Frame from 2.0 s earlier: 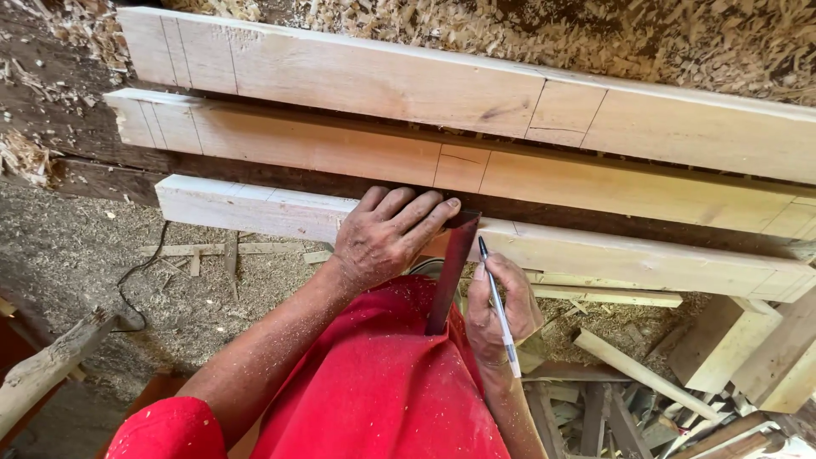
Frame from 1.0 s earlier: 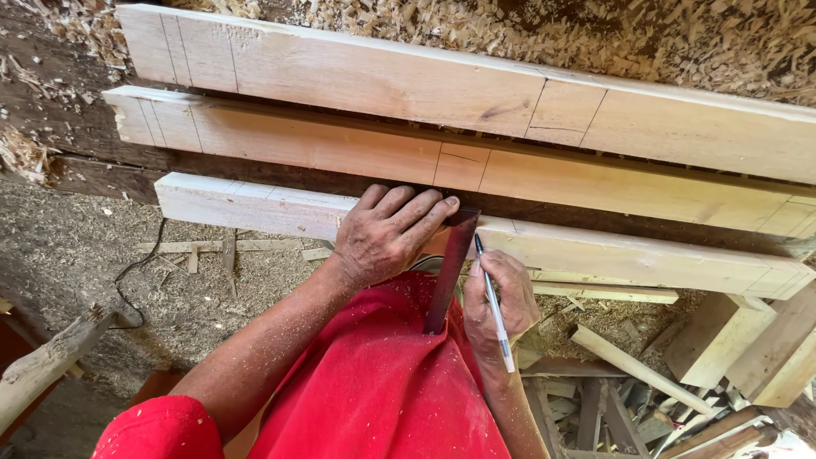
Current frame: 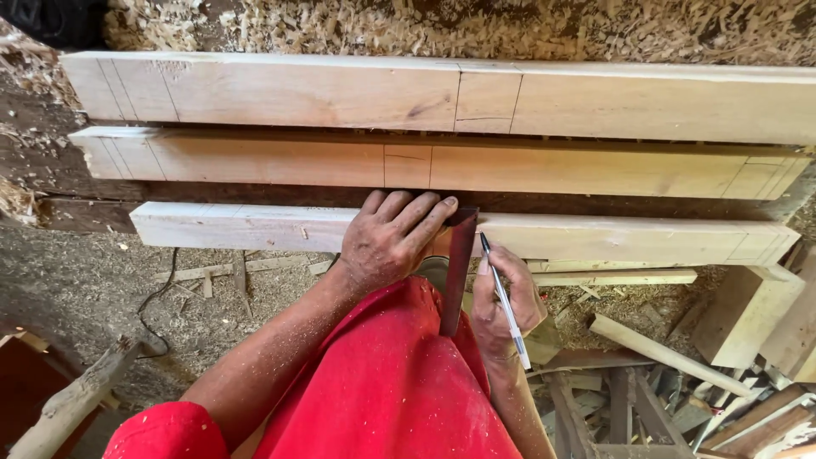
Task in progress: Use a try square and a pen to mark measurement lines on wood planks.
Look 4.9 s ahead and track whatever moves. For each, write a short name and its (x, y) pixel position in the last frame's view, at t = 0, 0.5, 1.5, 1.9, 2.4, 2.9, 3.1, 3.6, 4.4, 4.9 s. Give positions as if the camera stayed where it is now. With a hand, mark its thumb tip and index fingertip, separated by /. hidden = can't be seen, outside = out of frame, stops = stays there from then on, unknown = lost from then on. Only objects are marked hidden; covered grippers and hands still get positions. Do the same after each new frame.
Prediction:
narrow pale wood plank: (491, 235) (491, 235) (491, 235) (491, 235) (491, 235) (456, 244) (476, 243) (457, 238) (457, 237) (461, 248)
try square with black handle: (459, 261) (458, 261) (251, 257) (127, 336) (112, 327) (165, 240) (178, 239) (204, 291) (207, 271) (199, 269)
white ballpoint pen: (505, 301) (503, 295) (472, 316) (466, 312) (626, 356) outside outside (667, 314) (560, 281) outside
left hand: (432, 230)/(451, 196) (432, 231)/(450, 196) (223, 234)/(194, 215) (71, 266)/(79, 269) (73, 248)/(87, 236) (148, 214)/(157, 210) (128, 209)/(130, 204) (144, 234)/(147, 229) (142, 226)/(143, 218) unknown
right hand: (489, 260)/(496, 251) (486, 256)/(491, 248) (452, 282)/(456, 275) (444, 281)/(448, 275) (612, 316)/(613, 309) outside/(815, 245) outside (640, 282)/(644, 263) (524, 271)/(518, 260) (778, 315)/(777, 306)

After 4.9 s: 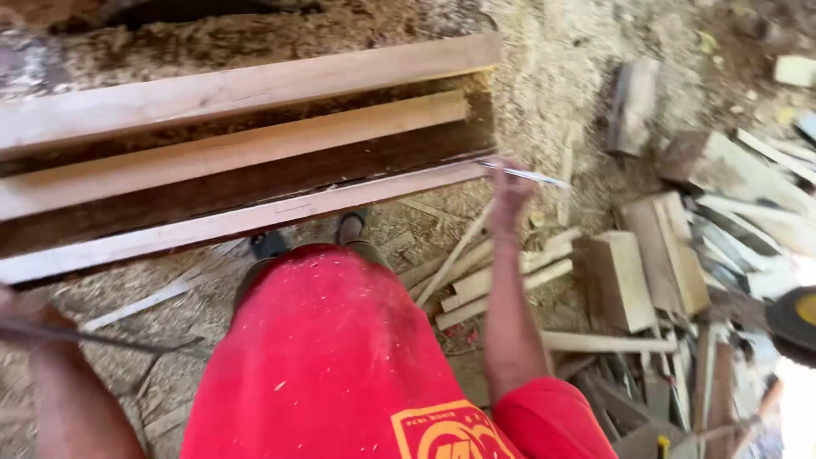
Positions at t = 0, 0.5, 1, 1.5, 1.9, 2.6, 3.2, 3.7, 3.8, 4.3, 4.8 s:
narrow pale wood plank: (284, 207) (287, 207) (272, 202) (301, 196) (293, 202) (179, 243) (148, 255) (164, 249) (147, 252) (213, 224) (94, 220)
try square with black handle: (46, 329) (38, 338) (34, 333) (46, 320) (99, 238) (67, 310) (74, 312) (72, 320) (71, 316) (92, 267) (24, 322)
white ballpoint pen: (525, 173) (530, 167) (553, 159) (529, 154) (538, 122) (144, 197) (90, 226) (128, 198) (164, 163) (278, 181) (207, 143)
right hand: (490, 162)/(489, 159) (506, 161)/(501, 161) (533, 148)/(529, 147) (546, 127)/(523, 138) (522, 112)/(511, 128) (115, 208)/(116, 203) (60, 244)/(61, 237) (107, 219)/(105, 215) (149, 195)/(141, 191) (284, 206)/(275, 179) (198, 165)/(214, 161)

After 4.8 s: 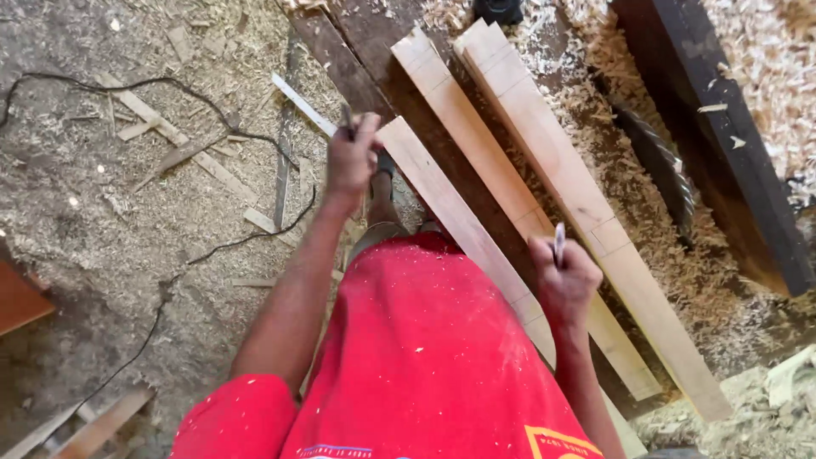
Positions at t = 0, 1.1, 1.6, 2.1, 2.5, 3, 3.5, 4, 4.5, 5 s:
try square with black handle: (349, 147) (447, 191) (444, 192) (444, 191) (444, 190) (434, 199) (434, 197) (443, 191) (432, 176) (430, 174)
white ballpoint pen: (558, 245) (489, 210) (486, 200) (487, 199) (477, 196) (467, 155) (459, 154) (473, 178) (461, 161) (461, 162)
left hand: (377, 119)/(383, 125) (416, 197)/(402, 187) (426, 201)/(420, 211) (426, 202)/(424, 211) (425, 203)/(424, 214) (423, 201)/(422, 206) (423, 200)/(422, 205) (424, 201)/(422, 210) (415, 188)/(410, 202) (411, 185)/(407, 197)
right hand: (535, 243)/(540, 248) (495, 214)/(495, 204) (490, 204)/(489, 201) (491, 204)/(489, 201) (485, 201)/(485, 200) (439, 172)/(442, 172) (439, 175)/(441, 172) (495, 192)/(489, 191) (481, 180)/(470, 170) (479, 180)/(470, 172)

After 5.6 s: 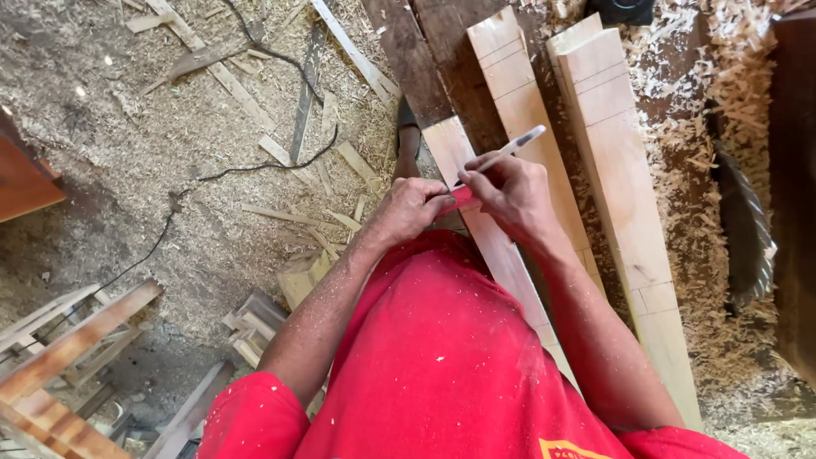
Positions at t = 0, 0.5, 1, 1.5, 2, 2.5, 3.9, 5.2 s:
narrow pale wood plank: (520, 288) (520, 288) (520, 288) (520, 288) (520, 288) (520, 288) (520, 288) (561, 398)
try square with black handle: (462, 195) (455, 199) (476, 191) (476, 192) (472, 186) (472, 185) (454, 192) (463, 335)
white ballpoint pen: (502, 153) (483, 159) (533, 158) (519, 183) (509, 195) (518, 187) (477, 161) (486, 391)
left hand: (449, 199)/(447, 200) (449, 200)/(449, 198) (451, 199)/(444, 205) (452, 200)/(444, 205) (451, 193)/(443, 198) (448, 193)/(442, 198) (445, 195)/(447, 192) (504, 324)/(526, 311)
right hand: (472, 169)/(470, 170) (458, 182)/(461, 175) (535, 183)/(533, 187) (525, 211)/(520, 216) (520, 216)/(523, 218) (523, 213)/(523, 214) (453, 177)/(456, 172) (459, 366)/(482, 373)

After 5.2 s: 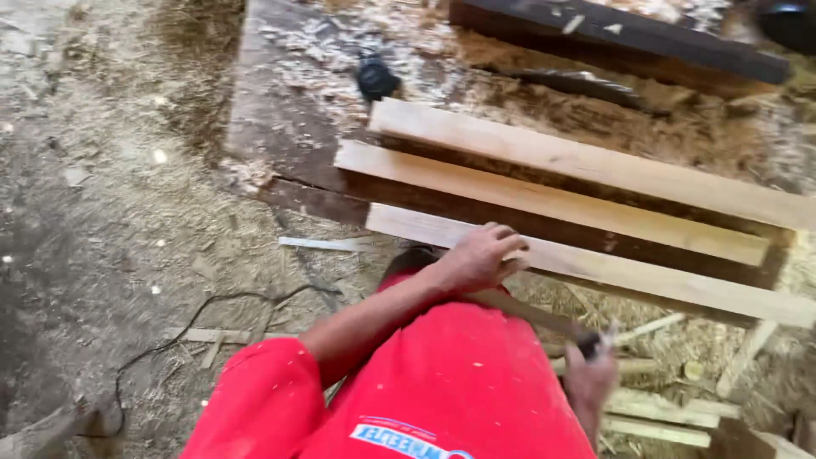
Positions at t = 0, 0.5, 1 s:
narrow pale wood plank: (593, 265) (566, 248) (541, 238)
left hand: (520, 268)/(522, 247) (475, 239)/(482, 210) (444, 224)/(453, 207)

